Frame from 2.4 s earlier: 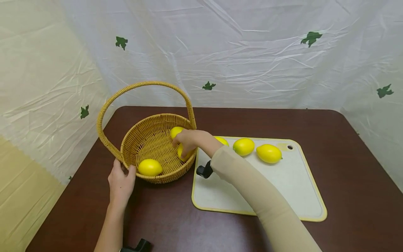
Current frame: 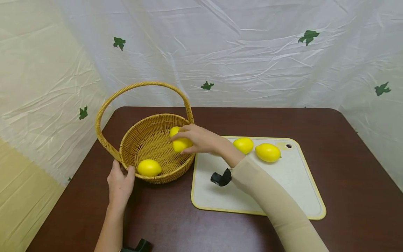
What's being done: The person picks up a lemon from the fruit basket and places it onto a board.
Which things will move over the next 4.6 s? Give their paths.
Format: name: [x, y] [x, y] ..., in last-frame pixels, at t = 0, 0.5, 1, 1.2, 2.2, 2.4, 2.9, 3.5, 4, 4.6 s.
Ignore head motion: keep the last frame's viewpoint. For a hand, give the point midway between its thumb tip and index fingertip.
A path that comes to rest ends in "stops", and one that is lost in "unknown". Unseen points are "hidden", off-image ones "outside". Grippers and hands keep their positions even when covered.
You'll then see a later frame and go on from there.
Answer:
yellow lemon: [183, 145] [194, 146] [220, 154] [235, 157] [272, 177] stops
right hand: [184, 147] [196, 152] [222, 159] [236, 162] [273, 181] [275, 183] [275, 184] [273, 182] stops

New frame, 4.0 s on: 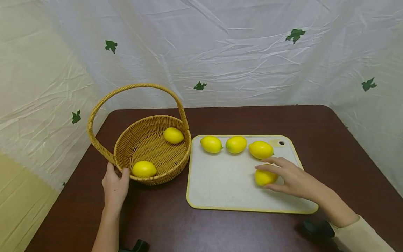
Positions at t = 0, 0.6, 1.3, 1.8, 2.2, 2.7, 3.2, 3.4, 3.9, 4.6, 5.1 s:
right hand: [267, 177] [266, 176] [254, 164] [222, 147] [194, 140] [166, 132] [148, 140] [146, 145] [142, 155] [143, 168] [144, 171]

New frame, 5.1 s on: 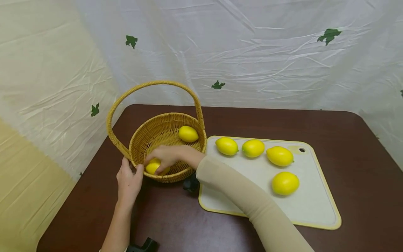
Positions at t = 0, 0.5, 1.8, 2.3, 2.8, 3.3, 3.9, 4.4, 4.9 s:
yellow lemon: [156, 167] [157, 166] [196, 143] [235, 148] [252, 160] [255, 171] [258, 175] stops
right hand: [157, 169] [159, 169] [197, 149] [234, 154] [249, 163] [254, 171] stops

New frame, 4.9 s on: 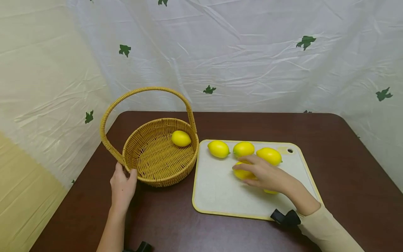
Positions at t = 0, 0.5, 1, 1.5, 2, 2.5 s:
right hand: [245, 174] [244, 173] [239, 170] [220, 161] [189, 147] [171, 136]

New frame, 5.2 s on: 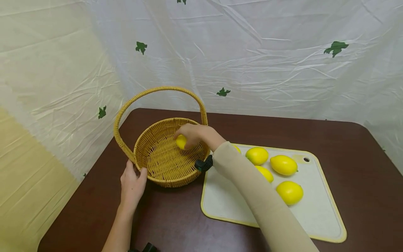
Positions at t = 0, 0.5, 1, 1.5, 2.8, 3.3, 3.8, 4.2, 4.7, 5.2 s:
yellow lemon: [183, 142] [176, 140] [180, 142] [193, 147] [227, 162] [229, 170] [229, 176] stops
right hand: [187, 144] [180, 142] [184, 143] [197, 148] [230, 164] [232, 170] [233, 176] stops

